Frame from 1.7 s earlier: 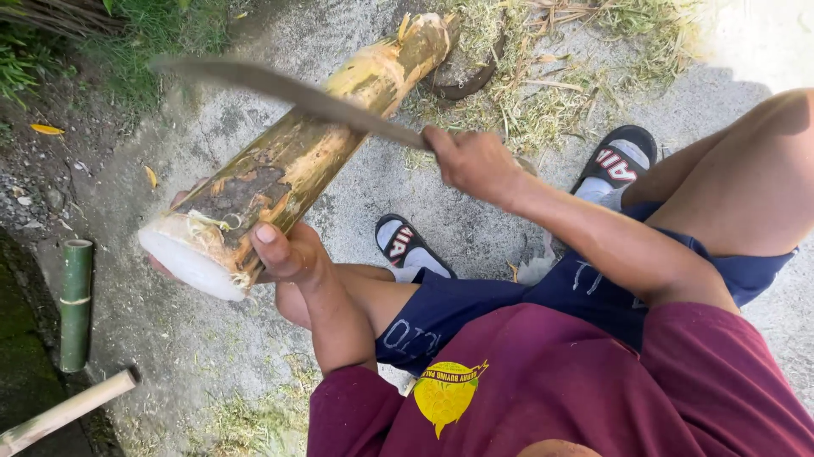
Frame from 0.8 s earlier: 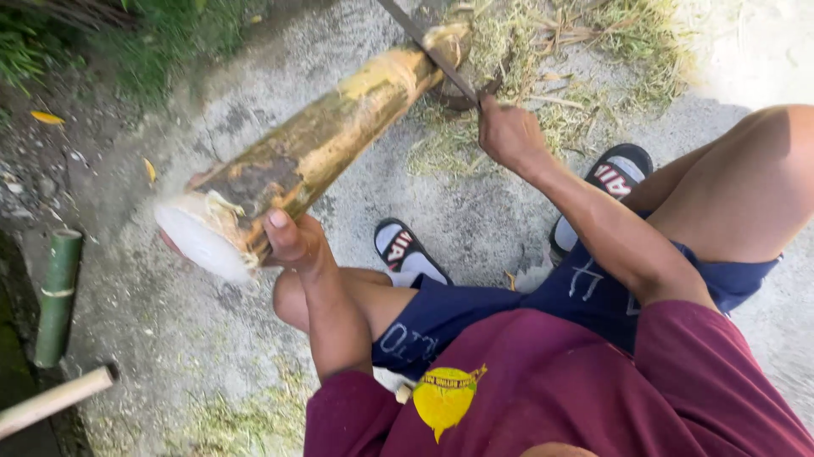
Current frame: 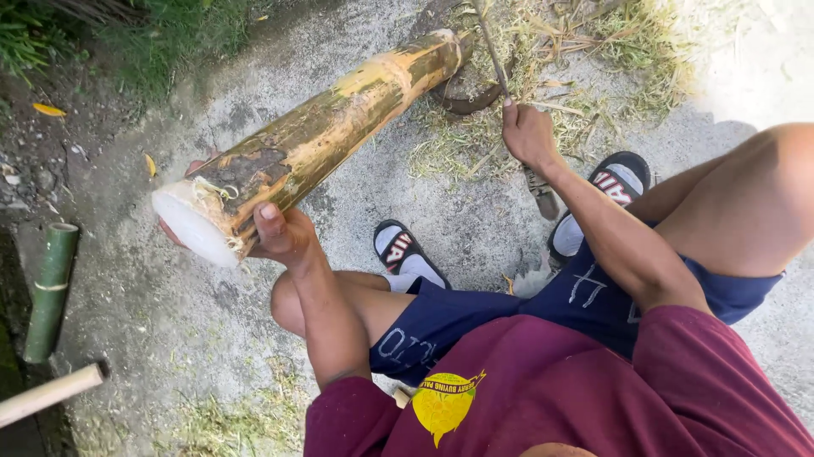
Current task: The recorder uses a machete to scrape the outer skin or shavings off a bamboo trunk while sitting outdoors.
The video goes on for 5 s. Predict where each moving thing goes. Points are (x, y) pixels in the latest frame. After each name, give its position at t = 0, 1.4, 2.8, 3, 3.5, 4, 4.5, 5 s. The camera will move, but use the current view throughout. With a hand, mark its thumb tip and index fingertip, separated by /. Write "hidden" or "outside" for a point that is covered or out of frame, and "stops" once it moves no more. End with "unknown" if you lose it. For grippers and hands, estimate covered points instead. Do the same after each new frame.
thick partly scraped bamboo trunk: (315, 137) (333, 143) (336, 154) (334, 144) (334, 145) (326, 139) stops
long machete: (492, 51) (324, 101) (432, 72) (337, 96) (427, 70) (396, 70) (364, 87) (380, 72)
left hand: (265, 202)/(161, 214) (304, 220)/(205, 187) (306, 237)/(204, 195) (292, 228)/(209, 186) (291, 218)/(194, 204) (279, 209)/(183, 207) (279, 212)/(182, 218) (276, 206)/(182, 211)
right hand: (511, 95)/(516, 127) (441, 154)/(454, 163) (468, 121)/(480, 148) (445, 144)/(457, 155) (459, 120)/(469, 145) (450, 133)/(461, 153) (433, 147)/(448, 157) (435, 133)/(448, 145)

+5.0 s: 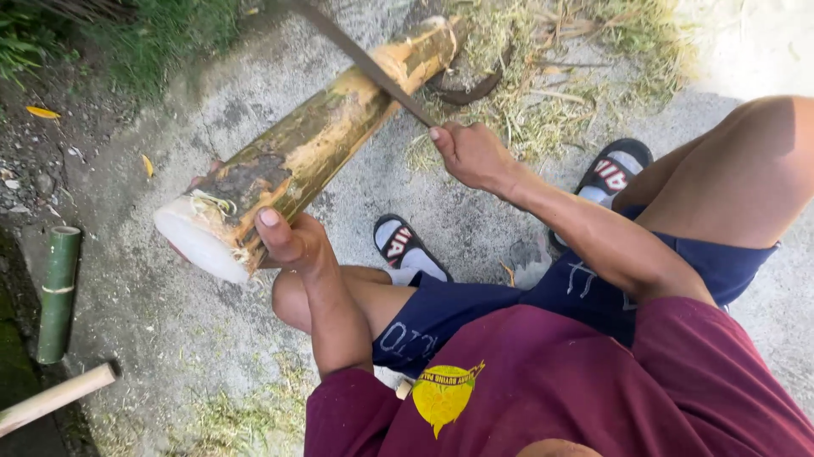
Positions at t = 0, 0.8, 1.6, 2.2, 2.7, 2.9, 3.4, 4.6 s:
long machete: (371, 69) (385, 76) (358, 94) (486, 58) (401, 86) (296, 117) (350, 87) (340, 94)
left hand: (267, 211)/(171, 218) (263, 217)/(170, 214) (264, 208)/(170, 213) (250, 212)/(168, 218) (256, 216)/(141, 224) (265, 228)/(163, 221) (257, 221)/(151, 226) (266, 242)/(159, 229)
right hand: (429, 130)/(442, 142) (440, 129)/(456, 152) (433, 132)/(452, 142) (502, 97)/(516, 126) (448, 135)/(463, 163) (420, 167)/(434, 175) (426, 152)/(440, 166) (436, 145)/(451, 154)

